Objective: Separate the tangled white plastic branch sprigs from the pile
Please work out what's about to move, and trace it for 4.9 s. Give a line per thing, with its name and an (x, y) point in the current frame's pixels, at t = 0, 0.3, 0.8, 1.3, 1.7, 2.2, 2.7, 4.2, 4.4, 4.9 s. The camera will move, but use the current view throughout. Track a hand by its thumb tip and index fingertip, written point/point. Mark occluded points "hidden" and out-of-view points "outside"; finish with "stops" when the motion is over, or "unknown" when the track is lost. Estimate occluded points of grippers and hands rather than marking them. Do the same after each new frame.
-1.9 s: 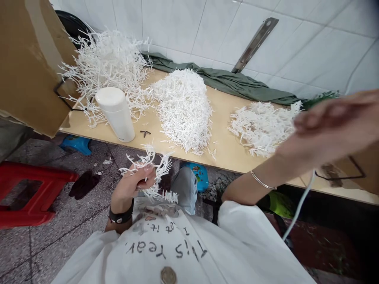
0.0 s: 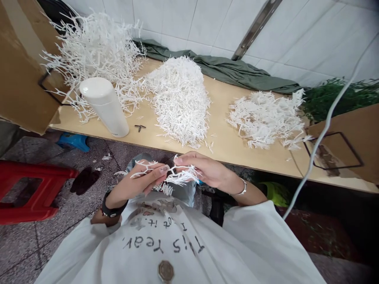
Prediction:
white plastic branch sprig: (169, 174) (169, 184) (134, 175) (148, 154) (150, 160) (163, 165) (174, 173) (187, 175) (204, 171) (170, 157)
left hand: (166, 167)/(157, 187) (167, 178)/(148, 195) (123, 172)/(108, 197) (151, 148)/(151, 167) (157, 152)/(155, 171) (165, 159)/(157, 178) (173, 166)/(160, 189) (185, 170)/(170, 197) (196, 172)/(176, 203) (168, 146)/(174, 173)
right hand: (172, 162)/(184, 173) (179, 169)/(197, 179) (273, 107)/(275, 142) (205, 104)/(203, 104) (189, 104)/(184, 109) (176, 153)/(187, 161) (194, 145)/(207, 167) (225, 142)/(239, 165) (226, 123)/(224, 145) (210, 105)/(209, 96)

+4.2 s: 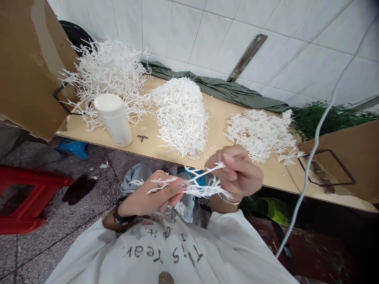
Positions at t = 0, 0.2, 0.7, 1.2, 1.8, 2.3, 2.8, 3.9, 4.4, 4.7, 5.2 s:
white plastic branch sprig: (188, 185) (205, 182) (173, 168) (186, 169) (180, 192) (184, 177) (169, 185) (162, 178) (168, 171) (165, 175) (161, 168)
left hand: (187, 180)/(172, 206) (197, 182)/(178, 212) (172, 157)/(176, 183) (186, 163)/(186, 185) (183, 188)/(177, 218) (179, 167)/(181, 190) (158, 171)/(162, 197) (155, 167)/(157, 190) (164, 157)/(168, 178) (161, 159)/(163, 181) (128, 136)/(138, 145)
right hand: (223, 156)/(236, 177) (223, 139)/(222, 159) (209, 121)/(208, 112) (209, 153)/(201, 166) (206, 123)/(203, 119) (213, 150)/(190, 151) (280, 116)/(256, 112) (243, 121)/(235, 131) (185, 162)/(175, 170) unknown

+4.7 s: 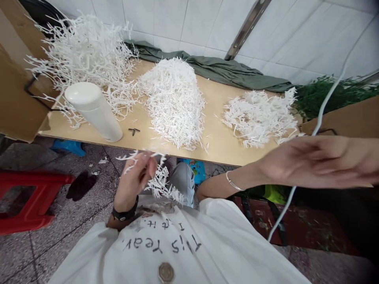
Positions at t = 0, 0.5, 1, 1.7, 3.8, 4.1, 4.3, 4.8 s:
white plastic branch sprig: (154, 174) (150, 165) (162, 182) (174, 172) (156, 195) (159, 191) (162, 194) (148, 180)
left hand: (148, 156)/(153, 180) (108, 133)/(122, 142) (90, 131)/(98, 157) (142, 156)/(150, 151) (149, 159)/(154, 151) (151, 161)/(157, 170) (150, 171)/(152, 180) (126, 149)/(126, 156)

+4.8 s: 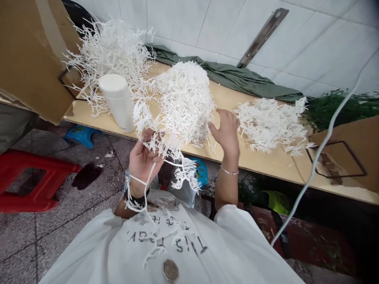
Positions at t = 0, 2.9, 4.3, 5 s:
white plastic branch sprig: (161, 162) (157, 177) (160, 176) (140, 167)
left hand: (144, 133)/(146, 137) (158, 149)/(152, 161) (153, 151)/(153, 172) (131, 147)/(126, 168)
right hand: (211, 118)/(215, 113) (232, 128)/(218, 150) (182, 155)/(185, 172) (235, 123)/(228, 123)

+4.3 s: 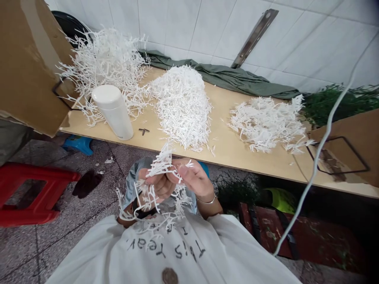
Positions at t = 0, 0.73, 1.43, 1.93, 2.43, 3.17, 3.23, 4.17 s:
white plastic branch sprig: (159, 188) (138, 178) (163, 185) (155, 190) (164, 176) (152, 189) (146, 187) (154, 191)
left hand: (150, 161)/(152, 182) (127, 160)/(124, 180) (169, 161)/(157, 177) (157, 163)/(144, 185) (168, 156)/(159, 173) (158, 164)/(145, 186) (150, 160)/(139, 183) (161, 167)/(152, 187)
right hand: (179, 167)/(184, 184) (233, 129)/(225, 128) (180, 143)/(190, 160) (312, 95)/(269, 117) (194, 140)/(177, 142) (291, 86)/(264, 115) (288, 79)/(264, 103) unknown

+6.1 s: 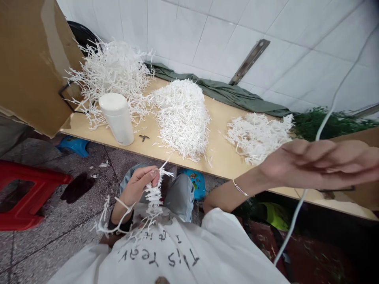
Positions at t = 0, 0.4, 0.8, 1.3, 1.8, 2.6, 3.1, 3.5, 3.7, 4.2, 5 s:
white plastic branch sprig: (148, 199) (148, 193) (151, 189) (145, 198) (151, 183) (158, 194) (156, 192) (154, 186) (150, 187) (144, 190) (149, 188)
left hand: (159, 170)/(154, 188) (161, 162)/(159, 177) (165, 160)/(165, 174) (158, 161)/(155, 178) (156, 154)/(164, 159) (173, 176)/(175, 181) (171, 172)/(171, 177) (166, 163)/(168, 168) (164, 164)/(164, 171) (158, 163)/(151, 179) (157, 159)/(157, 165)
right hand: (351, 141)/(292, 153) (198, 127)/(198, 134) (166, 165)/(169, 173) (284, 119)/(259, 135) (174, 167)/(176, 163) (180, 161)/(187, 176) (202, 132)/(205, 129) (173, 169)/(164, 163) (168, 170)/(172, 174) (248, 140)/(228, 143) (165, 166)/(161, 161)

